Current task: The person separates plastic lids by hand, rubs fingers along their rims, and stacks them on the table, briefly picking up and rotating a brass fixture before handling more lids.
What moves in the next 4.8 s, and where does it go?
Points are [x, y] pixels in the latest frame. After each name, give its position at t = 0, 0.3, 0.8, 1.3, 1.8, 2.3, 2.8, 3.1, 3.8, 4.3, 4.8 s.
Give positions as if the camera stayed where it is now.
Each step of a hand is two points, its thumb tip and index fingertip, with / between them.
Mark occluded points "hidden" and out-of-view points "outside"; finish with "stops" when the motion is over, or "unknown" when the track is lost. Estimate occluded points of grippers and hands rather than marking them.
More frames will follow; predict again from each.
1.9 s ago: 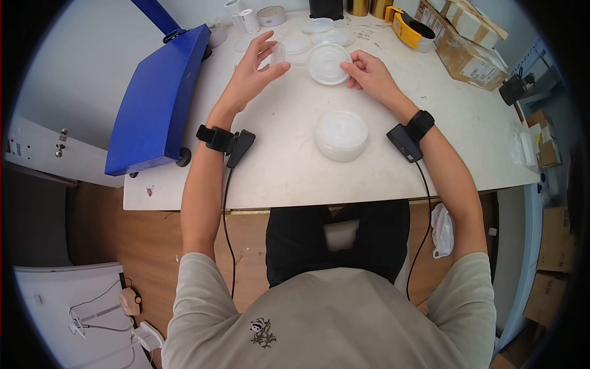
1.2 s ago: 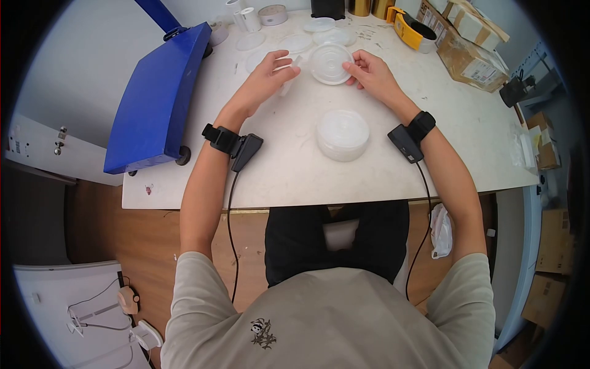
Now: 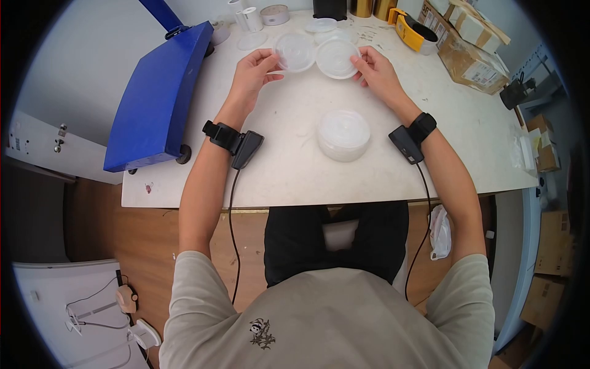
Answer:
small stack of translucent plastic lids: [337, 58] [347, 47] [330, 64] [325, 65] [321, 71] [322, 73] [322, 77] [322, 77] [318, 70] [319, 70] [329, 57]
translucent round plastic lid: [295, 52] [298, 49] [320, 69] [318, 67] [320, 72] [322, 73] [322, 77] [322, 77] [318, 70] [319, 70] hidden
left hand: [277, 54]/[281, 55] [278, 57]/[281, 55] [301, 74]/[302, 74] [300, 72]/[301, 78] [307, 77]/[297, 94] [310, 79]/[292, 95] [309, 79]/[291, 94] [310, 77]/[292, 94] [305, 69]/[300, 80] [311, 76]/[301, 79] [305, 72]/[301, 72]
right hand: [350, 58]/[351, 58] [360, 50]/[361, 49] [347, 62]/[343, 63] [344, 63]/[338, 69] [342, 66]/[337, 73] [345, 64]/[338, 72] [344, 67]/[336, 76] [343, 68]/[336, 77] [339, 69]/[333, 74] [338, 72]/[336, 78] [347, 59]/[346, 62]

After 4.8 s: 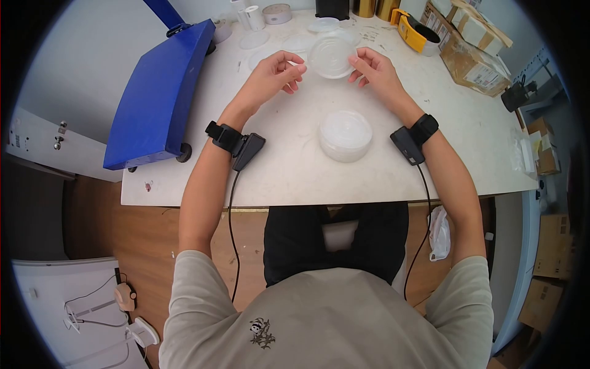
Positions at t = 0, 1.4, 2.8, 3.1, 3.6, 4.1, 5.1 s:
small stack of translucent plastic lids: [332, 57] [338, 57] [330, 66] [335, 60] [335, 65] [335, 63] [323, 69]
translucent round plastic lid: [264, 59] [274, 65] [303, 72] [293, 62] [290, 63] [298, 56] [316, 75]
left hand: [308, 71]/[303, 71] [270, 68]/[270, 59] [304, 64]/[296, 53] [273, 46]/[301, 41] [251, 43]/[306, 39] [277, 47]/[301, 33] [312, 74]/[300, 60]
right hand: [350, 59]/[349, 62] [353, 57]/[354, 62] [343, 67]/[344, 69] [348, 61]/[349, 61] [346, 64]/[345, 64] [349, 63]/[348, 54] [339, 73]/[336, 76]

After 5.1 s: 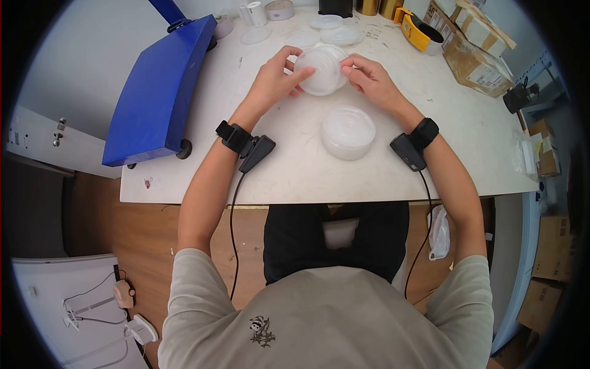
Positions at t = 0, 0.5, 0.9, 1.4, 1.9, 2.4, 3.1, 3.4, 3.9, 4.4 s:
small stack of translucent plastic lids: [326, 66] [323, 71] [324, 67] [324, 67] [324, 67] [323, 68] [327, 59] [327, 57] [333, 50] [352, 35]
translucent round plastic lid: [319, 72] [317, 78] [319, 83] [319, 84] [319, 85] [320, 87] [323, 81] [324, 79] [333, 75] [345, 56]
left hand: [314, 71]/[303, 57] [311, 70]/[316, 54] [310, 74]/[322, 60] [312, 75]/[326, 62] [313, 78]/[329, 65] [316, 79]/[330, 69] [310, 75]/[334, 65] [315, 80]/[333, 71] [321, 80]/[328, 74] [276, 47]/[270, 39]
right hand: [342, 70]/[338, 73] [341, 77]/[341, 80] [340, 72]/[338, 75] [340, 74]/[338, 74] [341, 73]/[339, 74] [342, 74]/[339, 75] [343, 73]/[342, 72] [342, 73]/[341, 72] [347, 70]/[348, 68] [369, 49]/[367, 53]

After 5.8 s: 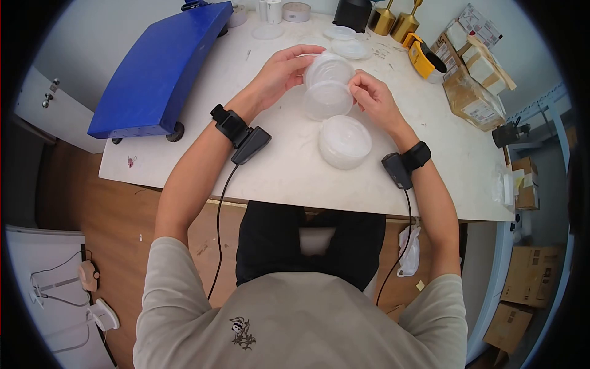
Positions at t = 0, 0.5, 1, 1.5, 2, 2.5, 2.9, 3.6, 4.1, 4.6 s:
translucent round plastic lid: [327, 100] [327, 99] [329, 87] [332, 93] [337, 89] [331, 77] [332, 80] [332, 83] [335, 83] [334, 78]
left hand: [313, 56]/[323, 52] [322, 66]/[326, 52] [311, 57]/[315, 44] [324, 71]/[328, 61] [328, 76]/[331, 72] [314, 55]/[327, 64] [313, 57]/[329, 66] [317, 59]/[332, 67] [324, 63]/[335, 69] [319, 57]/[332, 64]
right hand: [350, 89]/[350, 93] [351, 89]/[349, 93] [354, 81]/[352, 84] [356, 79]/[355, 84] [357, 74]/[356, 78] [351, 78]/[354, 78] [352, 78]/[354, 77] [349, 81]/[353, 80] [349, 80]/[358, 76] [353, 77]/[361, 80]

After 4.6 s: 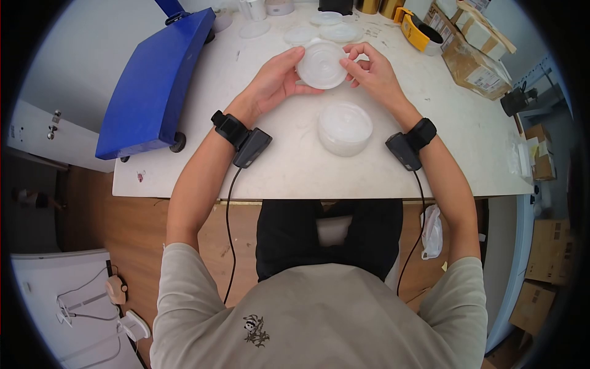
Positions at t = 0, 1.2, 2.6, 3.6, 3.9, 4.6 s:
small stack of translucent plastic lids: [323, 64] [315, 60] [296, 50] [307, 49] [297, 47] [300, 49]
translucent round plastic lid: [341, 32] [341, 32] [342, 46] [339, 47] [345, 28] [312, 54]
left hand: [302, 46]/[319, 51] [311, 64]/[314, 57] [293, 50]/[296, 49] [290, 41]/[307, 43] [282, 41]/[296, 42] [304, 52]/[298, 41]
right hand: [342, 61]/[351, 61] [336, 69]/[333, 68] [352, 58]/[357, 56] [346, 39]/[344, 45] [373, 24]/[362, 25] [340, 43]/[336, 45]

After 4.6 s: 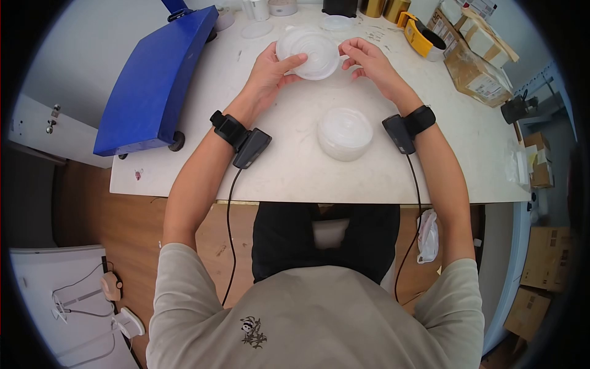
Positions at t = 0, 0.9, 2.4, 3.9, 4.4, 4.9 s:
small stack of translucent plastic lids: [302, 52] [309, 53] [311, 56] [314, 57] [311, 53] [317, 40]
translucent round plastic lid: [314, 56] [312, 54] [311, 58] [314, 58] [311, 53] [317, 40]
left hand: [307, 55]/[300, 43] [283, 38]/[303, 41] [302, 49]/[308, 46] [304, 47]/[311, 45] [297, 42]/[306, 43] [310, 55]/[312, 48]
right hand: [343, 47]/[338, 48] [332, 60]/[333, 62] [331, 59]/[335, 66] [328, 65]/[336, 71] [327, 69]/[331, 72] [336, 55]/[336, 64]

